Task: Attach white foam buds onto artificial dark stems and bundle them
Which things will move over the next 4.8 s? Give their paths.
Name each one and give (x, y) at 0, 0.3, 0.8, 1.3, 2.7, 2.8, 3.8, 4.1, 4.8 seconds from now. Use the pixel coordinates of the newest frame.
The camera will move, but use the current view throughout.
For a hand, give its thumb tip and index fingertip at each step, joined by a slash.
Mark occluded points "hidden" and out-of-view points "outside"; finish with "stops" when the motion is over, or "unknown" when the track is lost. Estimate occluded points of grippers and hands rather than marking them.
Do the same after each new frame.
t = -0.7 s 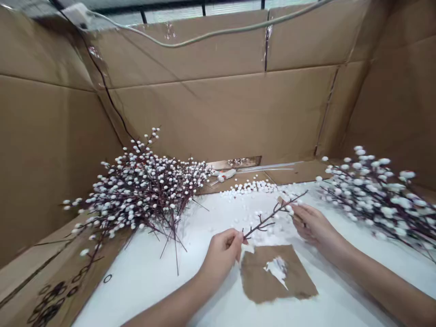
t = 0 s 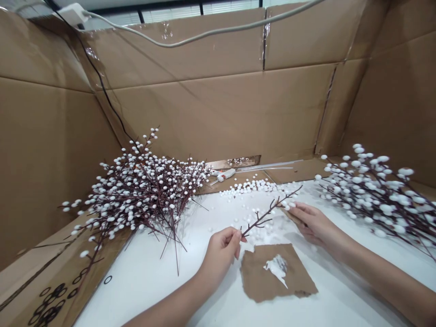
dark branched stem with white buds: (264, 216) (264, 213) (265, 216) (271, 224) (269, 223) (268, 222) (278, 228) (273, 221) (276, 226)
small brown glue applicator stick: (292, 216) (289, 247) (287, 255) hidden hidden hidden (295, 209) stops
left hand: (241, 230)/(245, 245) (241, 229)/(244, 243) (242, 230)/(245, 246) (248, 236)/(249, 255) (247, 235)/(246, 254) (245, 234)/(245, 253) (245, 239)/(246, 256) (242, 236)/(244, 252) (245, 237)/(244, 259)
right hand: (285, 206)/(296, 218) (289, 246)/(301, 255) (287, 248)/(292, 255) (288, 254)/(289, 257) (282, 254)/(291, 260) (281, 253)/(292, 259) (298, 208)/(306, 217) (298, 206)/(312, 221) (297, 208)/(303, 216)

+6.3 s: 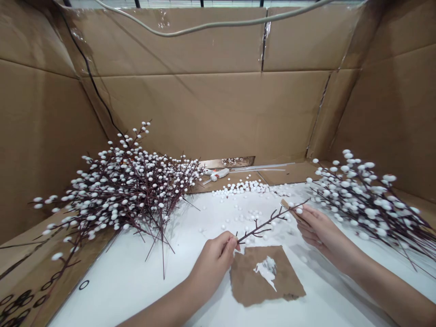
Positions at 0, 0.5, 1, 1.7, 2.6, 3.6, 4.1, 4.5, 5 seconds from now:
dark branched stem with white buds: (266, 223) (262, 220) (263, 221) (258, 218) (258, 218) (258, 218) (258, 218) (253, 214) (250, 211)
small brown glue applicator stick: (289, 207) (292, 210) (306, 200) (302, 200) (302, 202) (301, 201) (301, 201) (296, 206) (283, 251)
left hand: (236, 238)/(238, 254) (234, 236)/(237, 253) (233, 237)/(235, 253) (231, 236)/(234, 250) (231, 235)/(233, 251) (231, 235)/(233, 251) (231, 235)/(233, 251) (229, 231)/(232, 247) (228, 228)/(231, 244)
right hand: (293, 206)/(303, 221) (292, 206)/(301, 220) (305, 195)/(316, 210) (303, 197)/(313, 212) (302, 198)/(315, 212) (302, 198)/(315, 212) (301, 198)/(310, 212) (298, 200)/(309, 216) (275, 249)/(292, 260)

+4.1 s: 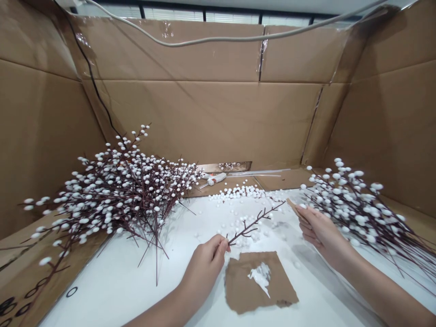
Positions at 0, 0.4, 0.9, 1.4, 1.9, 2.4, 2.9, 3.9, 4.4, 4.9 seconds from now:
dark branched stem with white buds: (253, 223) (248, 219) (246, 216) (260, 227) (263, 231) (291, 258) (304, 284) (307, 295) (305, 289) (301, 280)
small brown glue applicator stick: (294, 207) (290, 211) (277, 257) (279, 268) (284, 280) stops
left hand: (226, 240)/(228, 256) (224, 236)/(227, 252) (223, 233)/(226, 249) (228, 241)/(229, 260) (230, 245)/(230, 262) (239, 260)/(235, 283) (248, 273)/(244, 300) (248, 275)/(251, 300) (248, 274)/(236, 299) (250, 274)/(244, 303)
right hand: (295, 204)/(303, 218) (291, 206)/(302, 222) (269, 254)/(286, 266) (271, 248)/(268, 257) (272, 238)/(267, 237) (272, 248)/(253, 230) (253, 264)/(251, 262) (251, 266)/(249, 268) (255, 268)/(251, 273) (252, 268)/(248, 270)

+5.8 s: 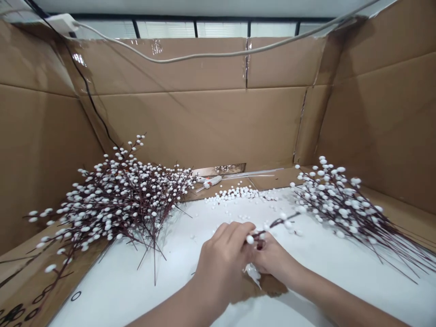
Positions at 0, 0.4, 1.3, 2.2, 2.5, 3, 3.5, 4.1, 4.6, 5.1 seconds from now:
dark branched stem with white buds: (266, 231) (238, 215) (238, 225) (251, 235) (250, 235) (250, 238) (250, 239) (249, 241) (248, 241) (237, 231)
white foam bud: hidden (279, 240) (283, 216) (255, 236) (255, 235) (255, 238) (255, 239) (254, 241) (253, 242) hidden
left hand: (243, 242)/(256, 232) (235, 219)/(235, 220) (236, 228)/(235, 229) (249, 244)/(251, 244) (249, 244)/(251, 243) (244, 245)/(253, 245) (243, 246)/(252, 250) (244, 244)/(252, 248) (243, 245)/(251, 249) (236, 231)/(231, 224)
right hand: (239, 253)/(246, 255) (262, 233)/(251, 223) (288, 208)/(285, 206) (254, 235)/(255, 236) (254, 234)/(253, 234) (253, 237)/(253, 238) (255, 237)/(253, 239) (253, 239)/(253, 241) (250, 240)/(251, 241) (291, 210)/(284, 213)

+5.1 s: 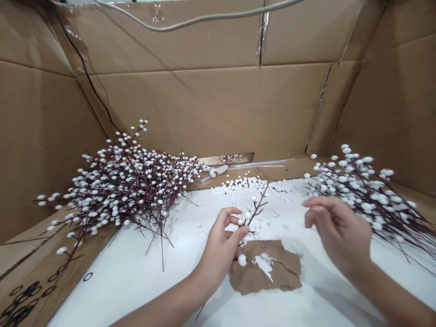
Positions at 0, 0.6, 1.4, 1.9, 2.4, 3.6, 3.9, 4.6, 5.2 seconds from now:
dark branched stem with white buds: (248, 223) (244, 228) (251, 237) (249, 245) (250, 249) (251, 251) (252, 246) (247, 247) (244, 249)
white foam bud: hidden hidden (274, 220) (269, 229) (267, 234) (268, 239) (266, 236) (293, 233) (291, 231)
left hand: (247, 224)/(241, 216) (253, 223)/(243, 208) (261, 229)/(257, 235) (268, 237)/(253, 242) (267, 240)/(254, 246) (268, 239)/(258, 247) (262, 234)/(259, 247) (257, 230)/(244, 224) (258, 230)/(250, 230)
right hand: (314, 204)/(302, 206) (287, 226)/(287, 228) (271, 217)/(265, 222) (267, 227)/(261, 231) (267, 233)/(263, 238) (265, 237)/(263, 241) (267, 235)/(262, 241) (288, 222)/(284, 214) (282, 214)/(281, 205)

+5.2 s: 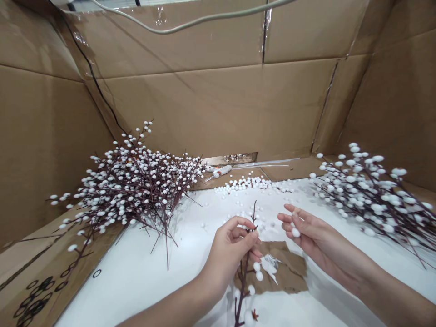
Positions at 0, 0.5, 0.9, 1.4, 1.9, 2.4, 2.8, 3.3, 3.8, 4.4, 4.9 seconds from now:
dark branched stem with white buds: (248, 250) (249, 254) (250, 256) (251, 259) (252, 260) (252, 260) (252, 263) (255, 266) (256, 267) (256, 269) (256, 274)
white foam bud: (296, 233) (298, 238) (300, 238) (289, 239) (284, 229) (285, 226) (283, 226) (277, 234) (275, 236) (274, 239) (274, 243)
left hand: (262, 231)/(254, 231) (263, 231)/(257, 232) (265, 235)/(260, 236) (268, 238)/(261, 238) (268, 238)/(262, 238) (267, 238)/(260, 238) (268, 238)/(263, 239) (275, 242)/(267, 243) (277, 244)/(269, 245) (280, 246)/(270, 247) (277, 249)/(272, 252)
right hand: (287, 214)/(286, 205) (284, 227)/(279, 212) (287, 226)/(284, 210) (290, 237)/(286, 212) (281, 220)/(276, 213) (283, 217)/(284, 220) (286, 219)/(282, 217) (280, 228)/(274, 228) (277, 230)/(272, 231) (276, 235)/(273, 236) (277, 239)/(273, 242)

